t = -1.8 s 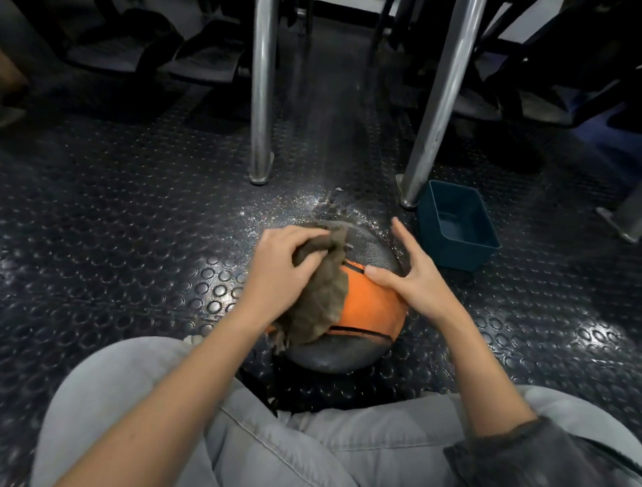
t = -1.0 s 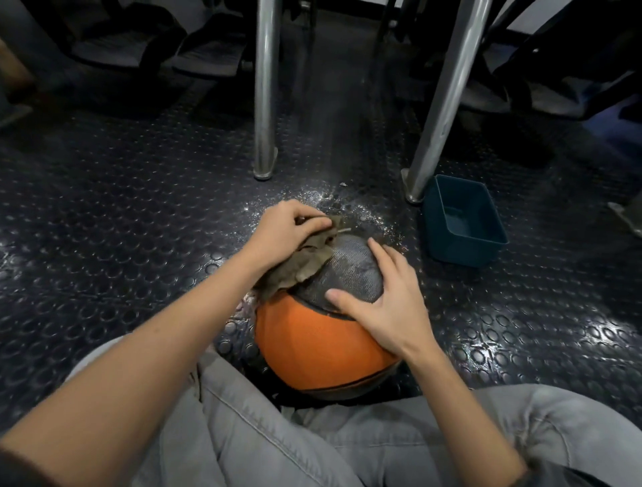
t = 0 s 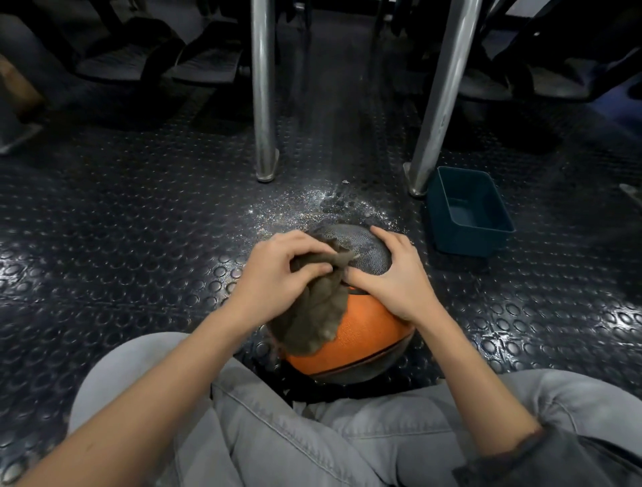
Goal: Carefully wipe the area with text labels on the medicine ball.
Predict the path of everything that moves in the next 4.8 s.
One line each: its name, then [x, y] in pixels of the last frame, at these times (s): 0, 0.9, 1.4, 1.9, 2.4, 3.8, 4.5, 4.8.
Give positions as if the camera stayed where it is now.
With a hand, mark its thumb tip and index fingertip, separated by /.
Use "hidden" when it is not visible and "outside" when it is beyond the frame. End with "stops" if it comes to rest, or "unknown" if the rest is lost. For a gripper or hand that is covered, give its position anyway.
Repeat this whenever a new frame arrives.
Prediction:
orange and black medicine ball: [341, 304] [341, 299] [346, 298] [348, 295] [346, 293] [355, 292] [353, 293] [360, 294]
olive green cloth: [314, 303] [368, 284] [372, 274] [401, 285] [373, 299] [403, 279] [410, 285] [425, 269]
left hand: [332, 265]/[338, 252] [344, 267]/[330, 210] [372, 308]/[338, 215] [373, 313]/[340, 217] [368, 304]/[339, 217] [388, 308]/[357, 217] [384, 312]/[353, 219] [392, 315]/[362, 220]
right hand: [342, 272]/[368, 223] [375, 251]/[363, 244] [355, 238]/[371, 227] [396, 238]/[387, 237] [367, 250]/[361, 253] [383, 225]/[377, 230] [385, 234]/[378, 238] [408, 222]/[400, 225]

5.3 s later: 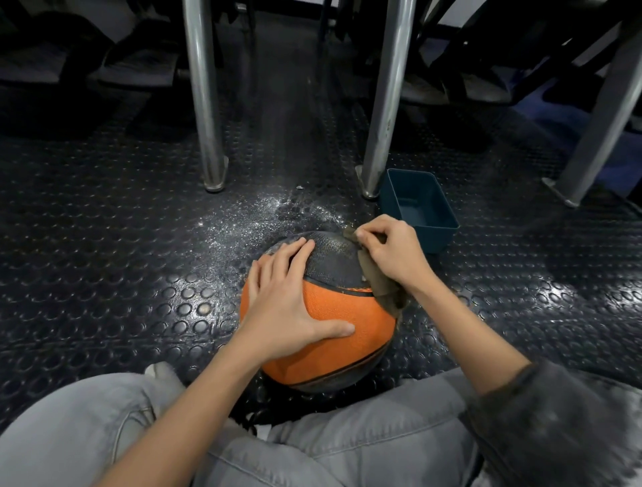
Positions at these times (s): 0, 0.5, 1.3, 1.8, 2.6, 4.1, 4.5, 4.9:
orange and black medicine ball: [318, 311] [318, 311] [321, 308] [319, 307] [316, 307] [315, 306] [322, 302] [327, 297]
olive green cloth: [381, 278] [377, 287] [381, 277] [350, 309] [345, 309] [385, 299] [394, 286] [390, 287]
left hand: [357, 331]/[317, 230] [350, 326]/[311, 230] [346, 317]/[318, 236] [350, 323]/[318, 228] [343, 318]/[319, 228] [341, 314]/[309, 226] [345, 332]/[318, 230] [360, 304]/[317, 221]
right hand: [360, 230]/[354, 233] [358, 237]/[352, 239] [356, 229]/[348, 232] [315, 262]/[315, 270] [322, 265]/[321, 272] [358, 250]/[354, 252] [368, 231]/[360, 234] [371, 237]/[366, 238]

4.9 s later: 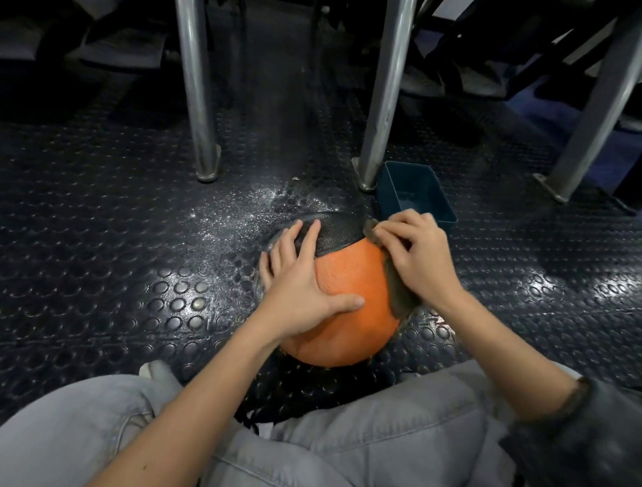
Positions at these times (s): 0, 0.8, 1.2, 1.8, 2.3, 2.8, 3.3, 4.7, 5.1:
orange and black medicine ball: [333, 291] [334, 289] [331, 288] [268, 301] [284, 310] [268, 307] [271, 305] [280, 306] [279, 306]
olive green cloth: [396, 281] [400, 274] [376, 274] [329, 315] [343, 318] [325, 305] [314, 250] [328, 249] [321, 248]
left hand: [368, 298]/[322, 213] [367, 298]/[326, 212] [350, 296]/[319, 210] [281, 222]/[269, 208] [320, 250]/[314, 233] [293, 237]/[291, 223] [295, 232]/[292, 221] [307, 236]/[305, 221] [303, 231]/[302, 219]
right hand: [378, 230]/[372, 231] [379, 219]/[374, 220] [350, 213]/[348, 215] [329, 261]/[322, 264] [335, 254]/[328, 258] [316, 246]/[307, 252] [319, 243]/[310, 245] [331, 242]/[321, 242] [327, 240]/[317, 239]

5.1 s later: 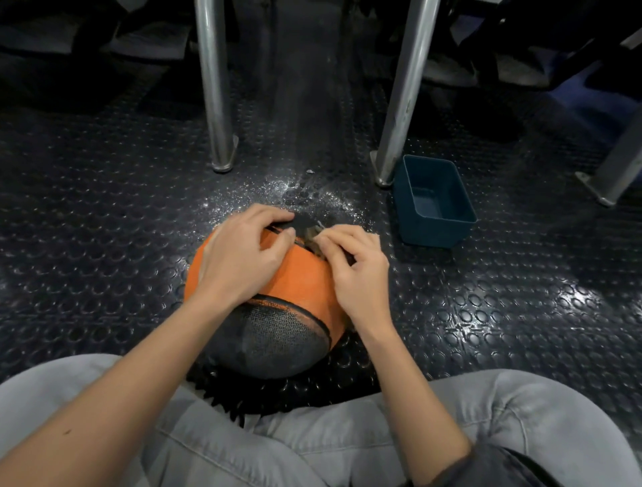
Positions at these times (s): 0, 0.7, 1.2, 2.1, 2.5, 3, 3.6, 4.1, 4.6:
orange and black medicine ball: [267, 297] [264, 294] [265, 296] [265, 296] [262, 296] [279, 286] [277, 286] [283, 288] [282, 291]
olive green cloth: [313, 241] [329, 243] [300, 248] [301, 231] [348, 304] [303, 252] [332, 298] [348, 304] [360, 301]
left hand: [295, 222]/[297, 210] [286, 223]/[289, 210] [289, 226]/[294, 213] [281, 224]/[290, 209] [276, 313]/[287, 211] [320, 284]/[302, 198] [309, 316]/[304, 205] [328, 321]/[319, 212] [316, 334]/[326, 222]
right hand: [320, 233]/[310, 231] [326, 237]/[318, 236] [300, 238]/[292, 238] [310, 223]/[300, 227] [348, 251]/[341, 247] [312, 245]/[301, 248] [334, 235]/[326, 236] [347, 227]/[340, 228] [360, 228]/[353, 228]

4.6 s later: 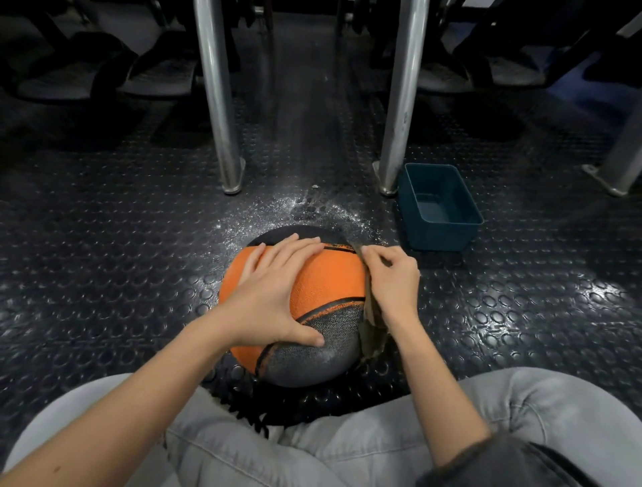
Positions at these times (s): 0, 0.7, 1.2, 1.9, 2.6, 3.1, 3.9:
orange and black medicine ball: [297, 306] [293, 305] [288, 305] [294, 312] [288, 314] [294, 311] [312, 311]
olive green cloth: [372, 311] [364, 299] [317, 253] [373, 276] [327, 252] [322, 255] [390, 306]
left hand: [332, 346]/[333, 238] [326, 305]/[293, 216] [315, 308]/[289, 220] [325, 334]/[307, 232] [318, 334]/[297, 229] [327, 327]/[310, 228] [269, 261]/[256, 271]
right hand: [367, 240]/[361, 242] [362, 265]/[360, 243] [321, 273]/[311, 251] [372, 268]/[367, 252] [332, 266]/[325, 251] [330, 272]/[319, 257] [386, 274]/[382, 270]

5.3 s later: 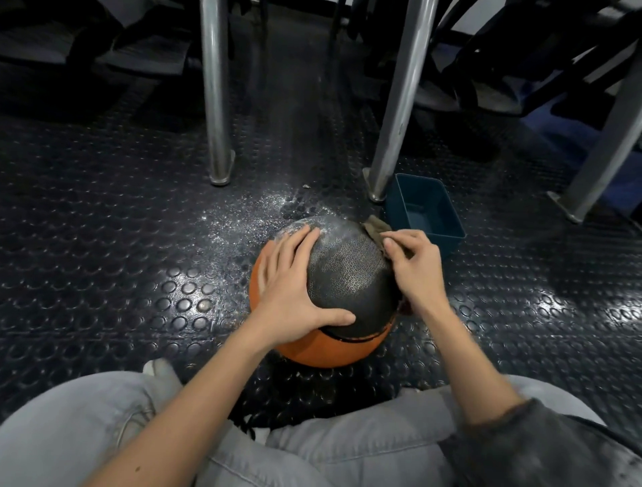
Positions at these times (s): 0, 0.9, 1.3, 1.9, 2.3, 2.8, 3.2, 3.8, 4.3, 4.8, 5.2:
orange and black medicine ball: [326, 291] [327, 289] [332, 288] [333, 292] [320, 282] [314, 273] [324, 276] [322, 274] [323, 273] [319, 277] [322, 267]
olive green cloth: [381, 236] [374, 233] [374, 225] [376, 229] [350, 235] [356, 214] [371, 220] [364, 217] [371, 217] [365, 226] [351, 214]
left hand: [360, 320]/[322, 223] [366, 310]/[319, 223] [360, 301]/[354, 213] [368, 321]/[367, 232] [357, 289]/[342, 211] [348, 273]/[314, 201] [371, 288]/[342, 209] [368, 273]/[332, 202] [374, 273]/[338, 203] [368, 274]/[336, 203] [364, 258]/[327, 197]
right hand: [386, 239]/[377, 234] [381, 237]/[376, 233] [381, 227]/[375, 223] [384, 225]/[378, 222] [345, 247]/[343, 242] [353, 213]/[350, 211] [376, 214]/[373, 214] [365, 213]/[362, 211] [369, 209]/[368, 210] [362, 231]/[358, 232] [358, 202]/[356, 200]

